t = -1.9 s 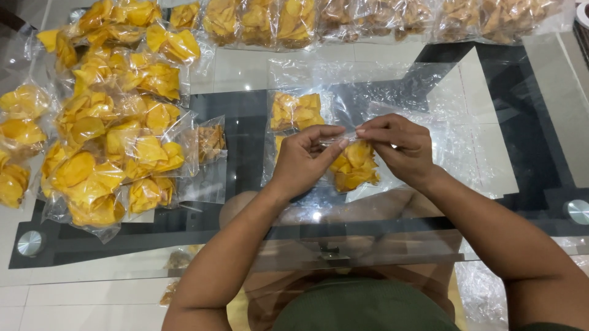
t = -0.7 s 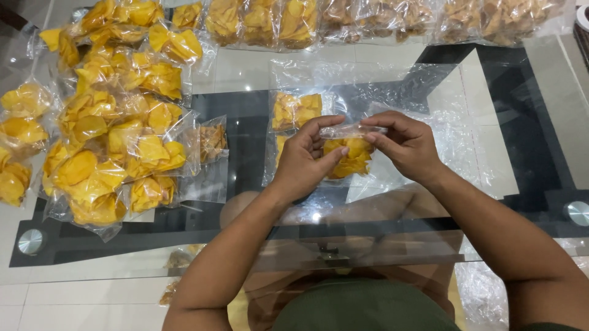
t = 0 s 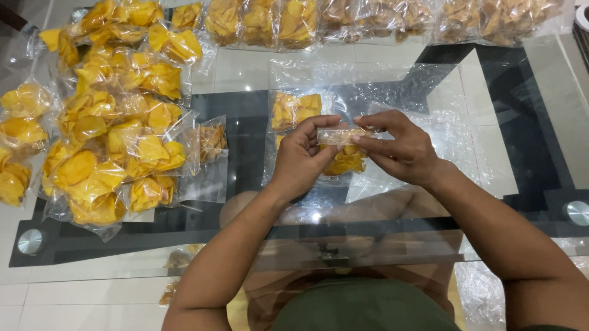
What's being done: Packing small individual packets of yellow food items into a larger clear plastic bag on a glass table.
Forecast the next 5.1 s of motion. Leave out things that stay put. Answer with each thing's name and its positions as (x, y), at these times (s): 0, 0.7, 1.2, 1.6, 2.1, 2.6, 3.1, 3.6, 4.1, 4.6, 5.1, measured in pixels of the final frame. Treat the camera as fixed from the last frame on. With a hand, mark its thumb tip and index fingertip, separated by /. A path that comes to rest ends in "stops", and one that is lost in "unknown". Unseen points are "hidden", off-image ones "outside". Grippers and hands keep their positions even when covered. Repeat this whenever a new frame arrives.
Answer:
small packet of yellow chips: (343, 154) (349, 137) (333, 126) (332, 128) (420, 50) (512, 57) (482, 97) (417, 95) (383, 131) (367, 118) (343, 101)
large clear plastic bag: (368, 110) (368, 110) (368, 110) (368, 110) (367, 119) (371, 117) (372, 118) (372, 119) (372, 130) (378, 134) (397, 153)
left hand: (341, 148)/(339, 118) (350, 145)/(352, 131) (360, 152)/(368, 148) (368, 160)/(380, 146) (297, 108)/(286, 86) (293, 109)/(284, 93) (293, 110)/(283, 93) (298, 111)/(284, 86) (310, 123)/(296, 101) (317, 129)/(289, 86) (325, 149)/(304, 93)
right hand: (361, 146)/(355, 142) (366, 139)/(366, 130) (369, 133)/(356, 131) (361, 132)/(357, 130) (445, 64)/(444, 62) (547, 52)/(551, 54) (509, 81)/(510, 85) (448, 95)/(446, 100) (413, 120)/(409, 118) (396, 110)/(392, 114) (366, 103)/(367, 106)

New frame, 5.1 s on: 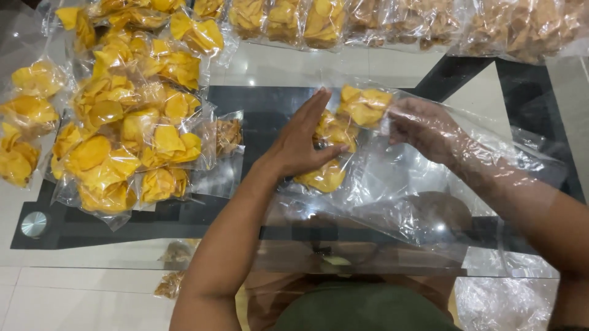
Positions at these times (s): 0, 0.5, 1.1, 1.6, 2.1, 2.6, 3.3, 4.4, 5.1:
small packet of yellow chips: (364, 106) (350, 98) (343, 97) (335, 94) (324, 92) (309, 83) stops
small packet of yellow chips: (172, 145) (172, 145) (172, 145) (172, 145) (172, 145) (172, 145) (156, 147) (340, 171) (365, 170)
large clear plastic bag: (414, 163) (412, 159) (404, 157) (402, 154) (390, 149) (380, 127) (375, 118) stops
left hand: (346, 154)/(329, 95) (346, 151)/(329, 97) (346, 149)/(329, 96) (346, 147)/(330, 100) (348, 148)/(330, 100) (336, 127)/(311, 79) (218, 129)/(204, 139) (319, 113)/(321, 116) (356, 141)/(354, 124)
right hand: (390, 110)/(389, 114) (371, 107)/(375, 103) (367, 146)/(362, 119) (360, 140)/(353, 108) (359, 141)/(343, 109) (457, 92)/(456, 62) (505, 83)/(501, 75) (396, 151)/(392, 107) (371, 154)/(371, 144)

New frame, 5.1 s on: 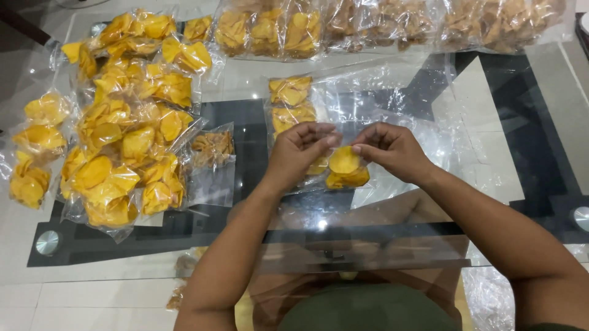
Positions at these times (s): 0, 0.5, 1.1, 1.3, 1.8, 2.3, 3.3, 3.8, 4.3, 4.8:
small packet of yellow chips: (346, 167) (351, 169) (356, 165) (355, 167) (353, 178) (355, 178) (352, 175) (353, 174) (357, 175) (358, 172)
left hand: (335, 140)/(333, 125) (347, 149)/(341, 132) (353, 139)/(350, 125) (347, 140)/(347, 130) (347, 139)/(349, 125) (340, 136)/(350, 118) (323, 127)/(342, 130) (339, 137)/(339, 126) (347, 141)/(348, 111) (338, 144)/(350, 128)
right hand: (354, 152)/(353, 143) (354, 152)/(351, 140) (357, 143)/(356, 135) (356, 148)/(354, 138) (360, 145)/(357, 137) (366, 136)/(359, 127) (376, 134)/(363, 128) (387, 138)/(366, 124) (368, 146)/(364, 134) (370, 143)/(366, 133)

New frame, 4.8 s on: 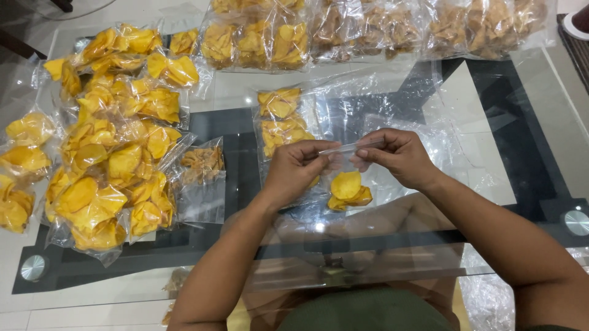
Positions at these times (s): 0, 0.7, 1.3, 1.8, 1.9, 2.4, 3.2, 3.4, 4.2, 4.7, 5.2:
small packet of yellow chips: (348, 187) (350, 178) (348, 175) (344, 170) (344, 170) (349, 178) (348, 183) (347, 181) (345, 171) (348, 167) (330, 142)
left hand: (328, 157)/(338, 141) (317, 153)/(333, 135) (335, 155)/(336, 135) (334, 153)/(331, 130) (334, 152)/(331, 130) (340, 162)/(337, 136) (338, 159)/(340, 141) (338, 160)/(340, 140) (340, 159)/(341, 144) (343, 169)/(342, 139) (326, 147)/(321, 126)
right hand: (360, 155)/(355, 144) (369, 147)/(362, 139) (372, 148)/(360, 141) (363, 149)/(357, 122) (360, 151)/(356, 121) (363, 150)/(359, 128) (366, 149)/(356, 130) (362, 155)/(354, 135) (363, 157)/(361, 145) (368, 152)/(357, 154) (371, 153)/(368, 133)

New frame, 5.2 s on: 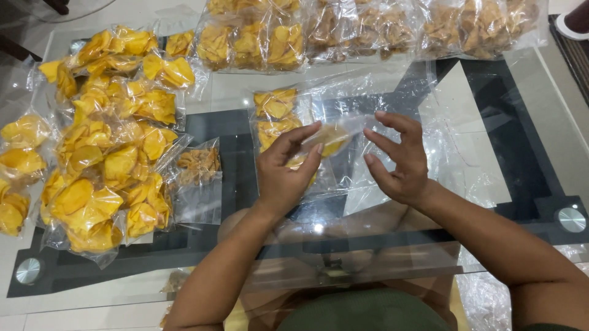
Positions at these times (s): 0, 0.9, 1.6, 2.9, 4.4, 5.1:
small packet of yellow chips: (327, 143) (330, 127) (483, 40) (403, 137) (338, 181) (346, 193)
large clear plastic bag: (350, 129) (350, 129) (357, 135) (357, 137) (358, 148) (357, 149)
left hand: (323, 148)/(318, 126) (360, 177)/(352, 136) (270, 115)/(254, 97) (271, 116)/(257, 98) (325, 154)/(314, 137) (366, 206)/(363, 157)
right hand: (368, 154)/(365, 133) (362, 136)/(359, 126) (516, 45)/(522, 37) (435, 118)/(426, 116) (368, 166)/(358, 156) (365, 163)/(357, 161)

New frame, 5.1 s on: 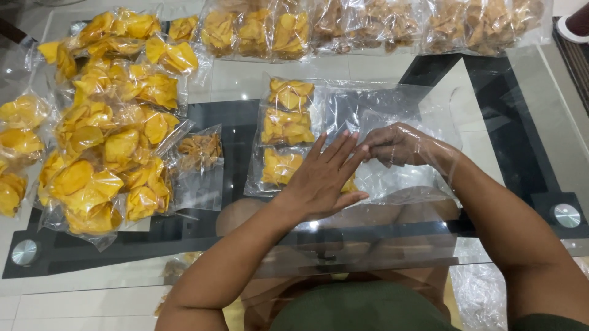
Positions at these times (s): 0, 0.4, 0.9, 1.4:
small packet of yellow chips: (348, 184) (349, 180) (350, 171) (342, 166)
large clear plastic bag: (361, 140) (362, 139) (357, 128) (357, 127)
left hand: (368, 197)/(366, 149) (365, 186)/(362, 151) (366, 175)/(360, 141) (325, 134)/(317, 108)
right hand: (368, 155)/(359, 153) (388, 131)/(385, 135) (435, 78)/(430, 74) (444, 72)/(449, 65)

